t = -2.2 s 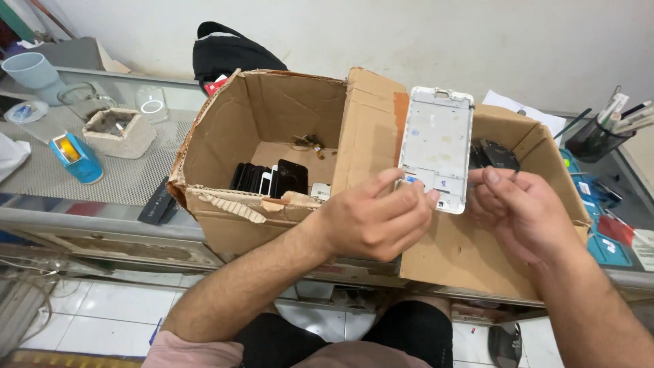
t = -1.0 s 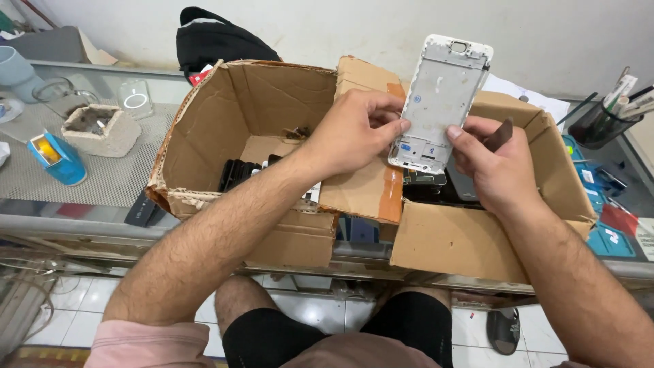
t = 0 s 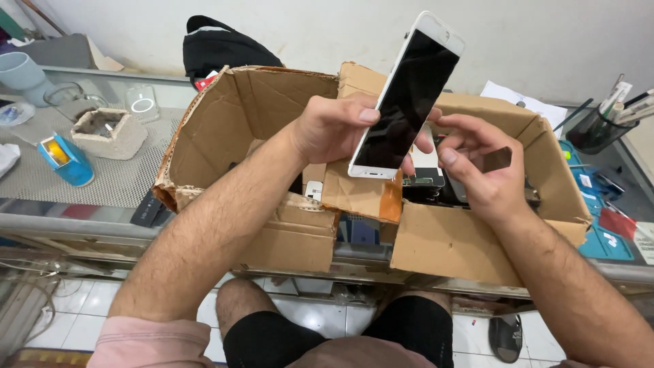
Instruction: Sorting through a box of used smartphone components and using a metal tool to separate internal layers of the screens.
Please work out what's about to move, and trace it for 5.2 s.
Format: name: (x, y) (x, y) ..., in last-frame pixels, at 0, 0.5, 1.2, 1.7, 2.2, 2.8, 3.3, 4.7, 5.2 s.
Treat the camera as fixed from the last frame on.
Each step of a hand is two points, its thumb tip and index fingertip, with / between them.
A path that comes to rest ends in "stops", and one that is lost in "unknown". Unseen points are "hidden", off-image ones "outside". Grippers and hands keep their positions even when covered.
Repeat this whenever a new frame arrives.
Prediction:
white phone midframe: (391, 87) (390, 89) (420, 110) (414, 114) (410, 120) (408, 119) (422, 105) (372, 128) (360, 87)
phone screen panel with white bezel: (408, 96) (404, 99) hidden hidden hidden hidden hidden (391, 122) (385, 79)
thin metal pry tool: (492, 160) (493, 157) (513, 134) (511, 135) (507, 138) (506, 135) (509, 150) (429, 219) (505, 93)
left hand: (373, 119)/(429, 134) (382, 103)/(427, 124) (390, 124)/(382, 38) (372, 78)/(378, 65) (366, 74)/(378, 80) (366, 76)/(375, 76) (370, 70)/(366, 94) (366, 75)/(398, 39) (370, 27)/(411, 33)
right hand: (443, 150)/(440, 123) (449, 143)/(442, 122) (464, 123)/(453, 118) (460, 125)/(451, 114) (457, 128)/(446, 114) (455, 130)/(444, 117) (462, 125)/(455, 117) (408, 177)/(399, 168) (508, 105)/(498, 95)

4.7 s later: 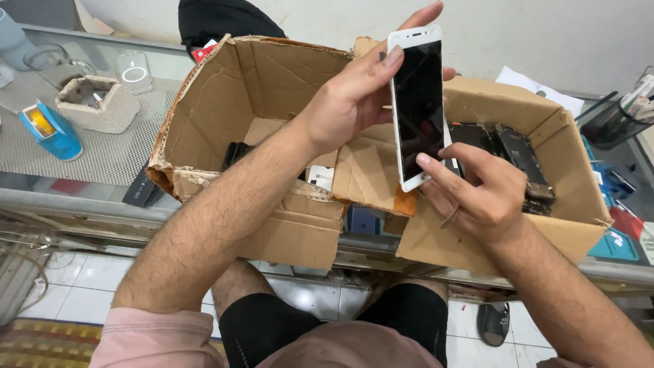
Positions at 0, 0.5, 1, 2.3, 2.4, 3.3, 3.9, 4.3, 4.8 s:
white phone midframe: (396, 112) (386, 65) hidden hidden hidden hidden hidden hidden hidden
phone screen panel with white bezel: (419, 107) (415, 57) (441, 68) (440, 81) (441, 81) (450, 90) (459, 94) (462, 100) (465, 100)
thin metal pry tool: (451, 216) (551, 81) hidden (504, 27) (497, 28) (556, 20) (543, 24) (577, 34) (579, 39)
left hand: (401, 50)/(436, 10) outside/(449, 3) outside/(488, 37) (445, 19)/(478, 61) (445, 17)/(482, 61) (458, 33)/(480, 98) (470, 40)/(481, 119) (476, 48)/(487, 121) (479, 51)/(485, 121)
right hand: (429, 169)/(422, 158) (553, 95)/(542, 83) outside (478, 13)/(487, 22) (482, 13)/(483, 24) (486, 27)/(493, 31) (504, 51)/(501, 44) (507, 66)/(510, 56) (511, 69)/(512, 58)

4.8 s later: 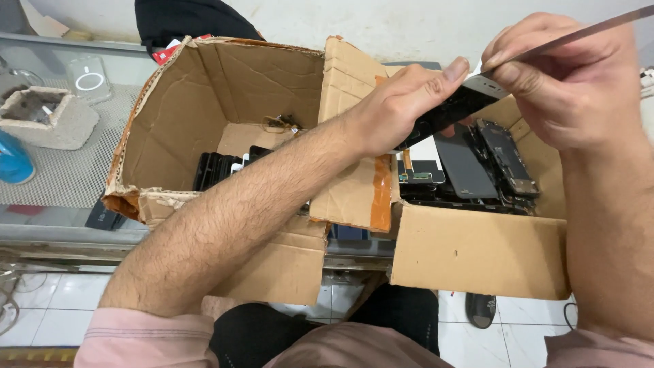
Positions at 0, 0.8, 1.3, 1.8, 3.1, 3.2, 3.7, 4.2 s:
thin metal pry tool: (564, 40) (560, 57) (561, 48) (560, 43) (569, 51) (569, 50) (565, 36) (572, 40)
left hand: (462, 62)/(469, 132) (465, 64)/(470, 134) (468, 65)/(473, 131) (467, 61)/(472, 132) (462, 75)/(465, 132) (463, 75)/(467, 130) (459, 73)/(464, 124) (452, 68)/(471, 114)
right hand: (493, 72)/(494, 60) (493, 80)/(505, 65) (488, 71)/(493, 62) (483, 63)/(488, 57) (497, 59)/(504, 61) (497, 60)/(505, 59) (494, 56)/(498, 58) (510, 49)/(512, 53)

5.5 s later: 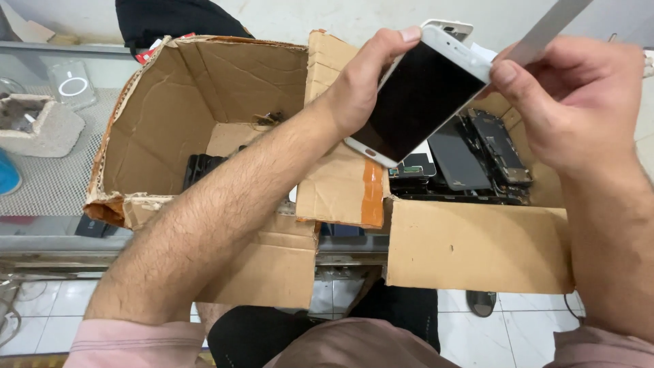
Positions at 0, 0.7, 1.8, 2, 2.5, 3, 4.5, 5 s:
white phone midframe: (448, 29) (446, 116) (440, 66) (439, 62) (437, 57) (445, 54) (420, 69) (419, 70)
phone screen panel with white bezel: (420, 96) (420, 89) (414, 70) (407, 66) (384, 66) (383, 65) (377, 67) (376, 69)
thin metal pry tool: (547, 29) (512, 10) (503, 67) (495, 72) (498, 63) (509, 56) (435, 143) (434, 140)
left hand: (410, 28)/(449, 78) (433, 44)/(432, 24) (448, 85)/outside (434, 82)/outside (380, 68)/(372, 73) (382, 46)/(382, 52) (427, 41)/(442, 23) (429, 57)/(448, 36)
right hand: (491, 59)/(490, 62) (473, 10)/(479, 50) (442, 101)/(451, 85) (440, 95)/(445, 81) (456, 80)/(457, 87) (467, 69)/(480, 82) (405, 132)/(421, 98) (408, 128)/(424, 97)

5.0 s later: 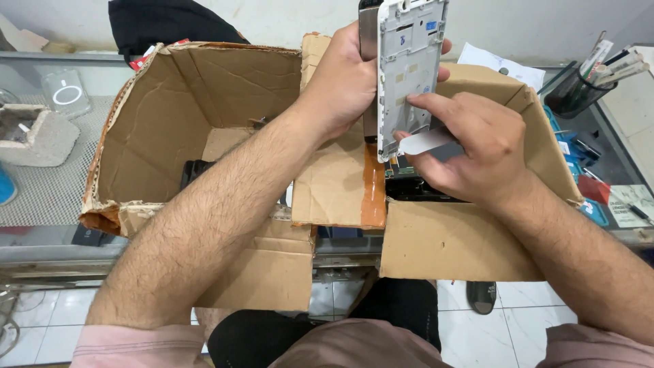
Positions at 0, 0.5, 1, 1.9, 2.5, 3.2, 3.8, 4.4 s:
white phone midframe: (411, 72) (435, 68) (465, 77) (485, 82) (491, 81) (460, 74) (515, 55) (449, 62)
phone screen panel with white bezel: (368, 72) (397, 65) (404, 73) (414, 88) (425, 80) (419, 79) (398, 60) (393, 66)
thin metal pry tool: (427, 141) (504, 62) (544, 50) (576, 39) (599, 32) (616, 23) (629, 15) (526, 19)
left hand: (421, 58)/(439, 38) (415, 41)/(424, 31) (429, 50)/(436, 31) (432, 57)/(443, 43) (434, 49)/(433, 27) (425, 33)/(457, 17) (426, 53)/(415, 39) (413, 34)/(392, 28)
right hand: (401, 130)/(416, 99) (428, 92)/(469, 85) (468, 59)/(502, 83) (498, 48)/(537, 58) (505, 49)/(554, 61) (478, 38)/(516, 49) (536, 31)/(585, 38) (474, 32)/(509, 33)

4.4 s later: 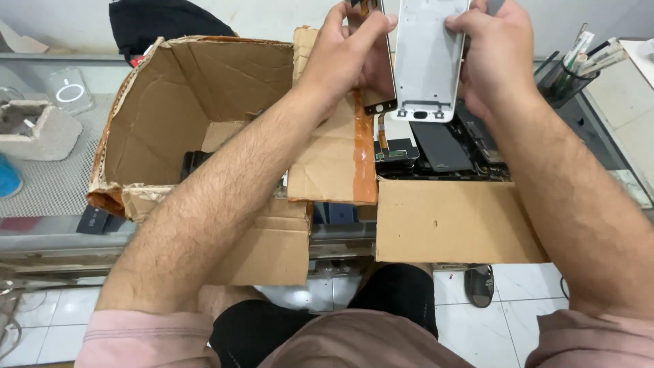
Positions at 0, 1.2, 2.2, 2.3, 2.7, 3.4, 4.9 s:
white phone midframe: (429, 49) (407, 110) (413, 111) (414, 110) (497, 93) (493, 109) (478, 115)
phone screen panel with white bezel: (375, 51) (352, 100) (345, 106) (348, 106) (413, 131) hidden (394, 130)
thin metal pry tool: (496, 6) (459, 53) (470, 59) (474, 58) (593, 46) (577, 70) (560, 79)
left hand: (390, 19)/(374, 17) (377, 80)/(349, 91) (361, 85)/(339, 79) (368, 84)/(345, 83) (451, 111)/(417, 116) (441, 136)/(413, 133) unknown
right hand: (450, 21)/(482, 20) (427, 92)/(441, 87) (432, 92)/(449, 90) (440, 88)/(457, 86) (535, 75)/(556, 71) (527, 93)/(546, 94) (510, 98)/(531, 99)

